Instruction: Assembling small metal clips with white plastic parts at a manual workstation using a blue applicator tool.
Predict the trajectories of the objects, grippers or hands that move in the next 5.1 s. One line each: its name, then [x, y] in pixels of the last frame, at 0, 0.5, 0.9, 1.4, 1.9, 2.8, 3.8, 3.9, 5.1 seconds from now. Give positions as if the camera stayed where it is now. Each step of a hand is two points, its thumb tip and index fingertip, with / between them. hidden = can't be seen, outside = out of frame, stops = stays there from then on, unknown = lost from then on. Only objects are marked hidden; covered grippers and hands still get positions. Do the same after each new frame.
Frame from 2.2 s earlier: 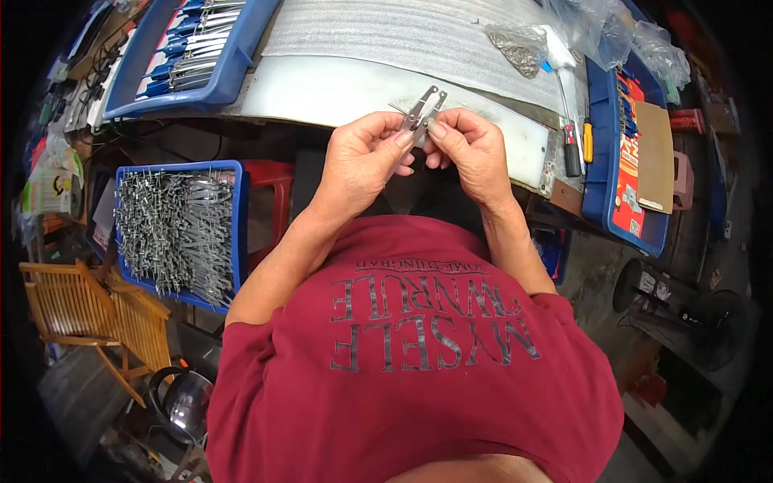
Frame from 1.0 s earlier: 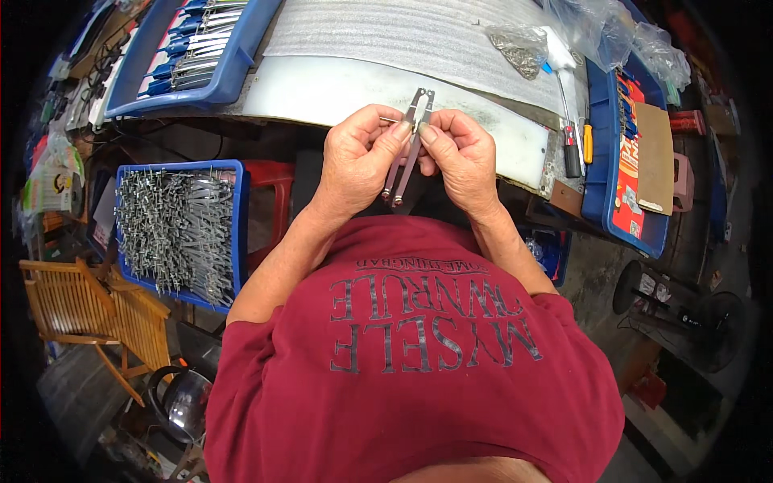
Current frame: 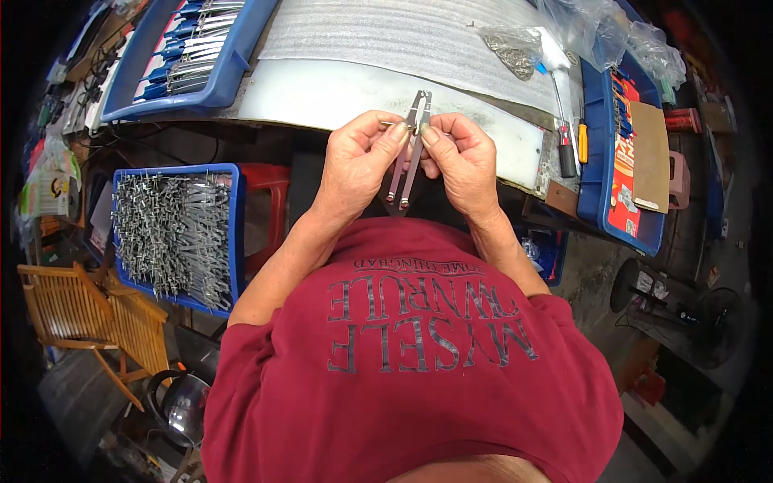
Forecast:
metal two-legged clip with cross pin: [409, 144] [407, 148] [414, 148] [419, 157] [431, 150] [432, 127] [434, 133] [433, 134] [423, 136]
left hand: [404, 129]/[412, 129] [402, 132]/[405, 130] [408, 135]/[412, 133] [415, 140]/[419, 140] [424, 147]/[430, 147] [428, 137]/[433, 139] [426, 150]/[429, 143] [426, 152]/[428, 144] [416, 152]/[411, 131]
right hand: [424, 132]/[420, 130] [417, 137]/[415, 137] [438, 119]/[430, 114] [439, 111]/[439, 112] [458, 107]/[460, 106] [455, 95]/[453, 94] [460, 107]/[459, 108] [459, 106]/[459, 108] [477, 120]/[468, 113]

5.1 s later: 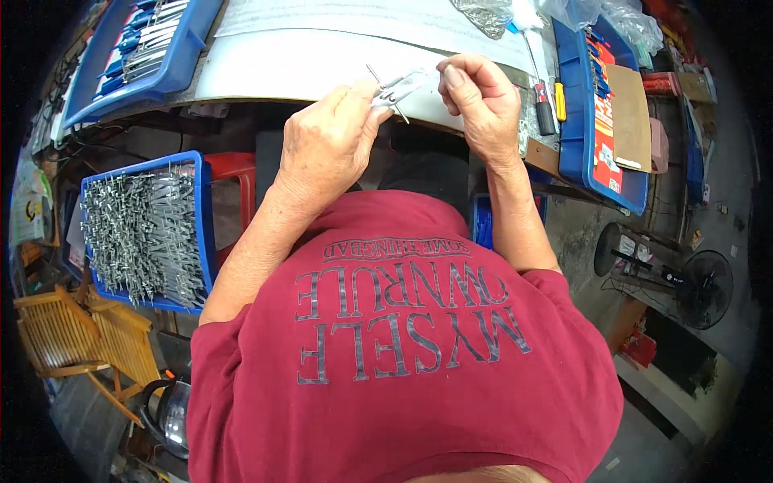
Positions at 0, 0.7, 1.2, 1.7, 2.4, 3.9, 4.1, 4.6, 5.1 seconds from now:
metal two-legged clip with cross pin: [389, 93] [390, 133] [397, 97] [396, 92] [400, 103] [412, 109] [407, 108] [393, 114] [383, 126]
left hand: [383, 111]/[376, 90] [379, 140]/[389, 152] [388, 106]/[395, 103] [387, 105]/[383, 84] [387, 116]/[384, 97] [390, 124]/[398, 100] [383, 126]/[390, 103] [378, 133]/[379, 110] [371, 143]/[369, 117]
right hand: [447, 74]/[437, 68] [439, 133]/[434, 116] [426, 91]/[429, 82] [421, 81]/[423, 88] [448, 80]/[436, 93] [435, 98]/[436, 115] [460, 88]/[457, 91] unknown

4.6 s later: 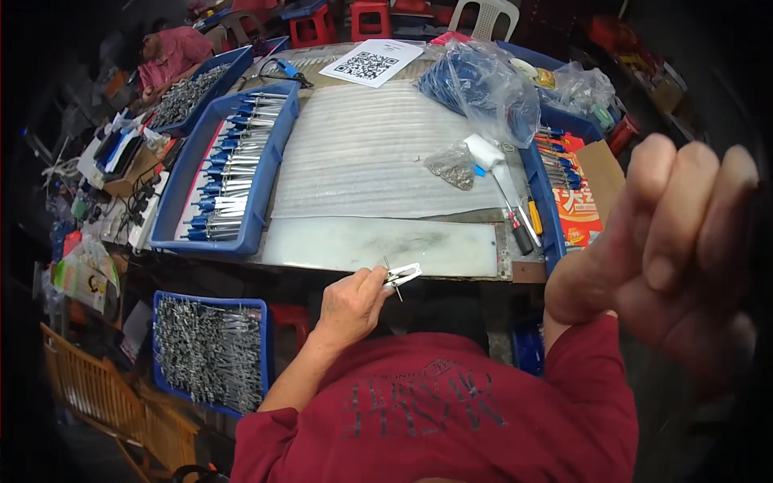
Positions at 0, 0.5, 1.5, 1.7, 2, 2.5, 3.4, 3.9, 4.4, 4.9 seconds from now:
metal two-legged clip with cross pin: [395, 277] [389, 286] [427, 272] [416, 268] [409, 262] [396, 257] [393, 245] [395, 248] [403, 247] [407, 244]
left hand: [388, 291]/[384, 276] [383, 299]/[378, 281] [419, 285]/[417, 268] [406, 282]/[405, 266] [398, 275]/[397, 259] [386, 267]/[388, 251] [383, 255]/[382, 242] [388, 260]/[387, 236] [392, 259]/[394, 236] [399, 254]/[395, 238]
right hand: [648, 298]/[649, 251] [669, 315]/[672, 274] [733, 337]/[740, 239] [664, 206]/[646, 161] [730, 252]/[711, 136] [585, 147]/[577, 133] [499, 112]/[496, 109] [460, 94]/[467, 81] [486, 109]/[490, 103] [526, 122]/[523, 119]

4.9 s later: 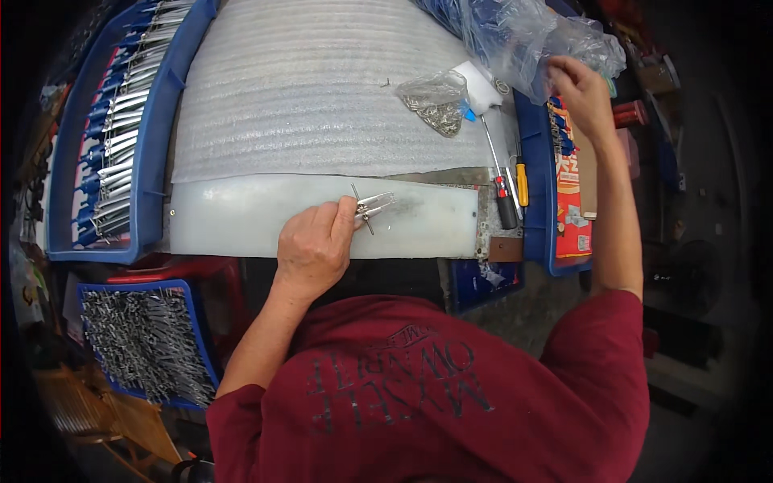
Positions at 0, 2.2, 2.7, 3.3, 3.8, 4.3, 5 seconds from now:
small clear bag of screws: [434, 101] [418, 81] [419, 81] [426, 83] [431, 80] [436, 79] [455, 88]
right hand: [548, 73]/[541, 66] [427, 90]/[430, 75] [429, 91]/[431, 75] [436, 93]/[434, 74] [440, 91]/[436, 73] [444, 92]/[440, 74] [452, 98]/[457, 74]

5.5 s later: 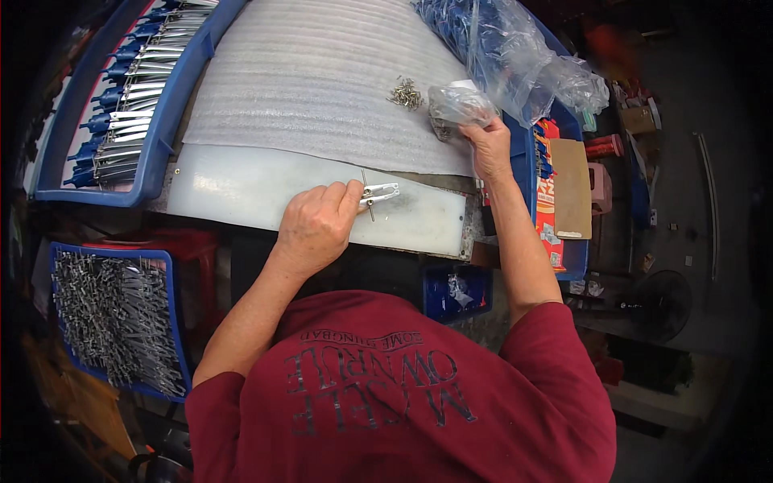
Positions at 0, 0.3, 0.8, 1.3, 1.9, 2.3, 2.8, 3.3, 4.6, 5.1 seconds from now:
metal two-legged clip with cross pin: [371, 194] [370, 195] [370, 195] [370, 194] [370, 194] [370, 195] [370, 195] [364, 200] [363, 194] [374, 219]
left hand: [357, 208]/[353, 191] [356, 207]/[353, 191] [355, 208]/[355, 190] [355, 208]/[355, 189] [355, 209]/[354, 190] [353, 208]/[354, 191] [353, 208]/[354, 193] [346, 212]/[350, 192] [347, 208]/[351, 190] [357, 232]/[362, 212]
right hand: [457, 127]/[460, 108] [459, 123]/[461, 113] [465, 125]/[467, 122] [447, 79]/[450, 71] [452, 97]/[454, 94] [462, 94]/[464, 94] [519, 85]/[523, 79] [504, 80]/[504, 77] [555, 91]/[550, 84] [460, 204]/[470, 162]

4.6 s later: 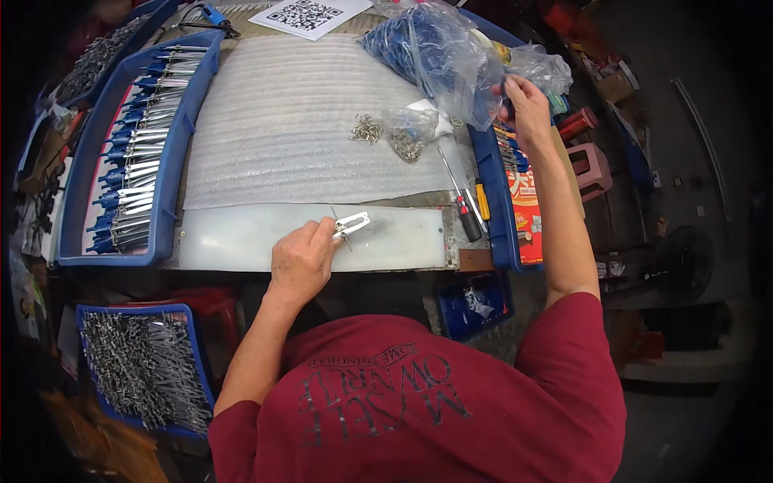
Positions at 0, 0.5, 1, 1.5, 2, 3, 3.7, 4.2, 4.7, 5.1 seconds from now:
metal two-legged clip with cross pin: [343, 227] [351, 247] [351, 258] [354, 270] [357, 273] [358, 286] [359, 288] [360, 287] [357, 283] [358, 281]
blue plastic slotted cap: hidden [433, 197] [406, 245] [402, 260] [399, 264] [385, 284] [380, 285] [381, 282] [379, 278] [381, 273]
left hand: [332, 243]/[331, 226] [339, 261]/[338, 242] [339, 272]/[336, 252] [343, 285]/[340, 265] [346, 286]/[343, 266] [355, 299]/[349, 280] [355, 300]/[352, 280] [356, 300]/[352, 281] [354, 297]/[351, 274] [356, 295]/[351, 274]
right hand: [502, 85]/[497, 80] [425, 217]/[427, 177] [406, 262]/[399, 229] [403, 276]/[394, 248] [400, 279]/[389, 252] [389, 296]/[376, 272] [387, 299]/[374, 271] [388, 294]/[378, 268] [385, 289]/[378, 263] [386, 289]/[377, 259]

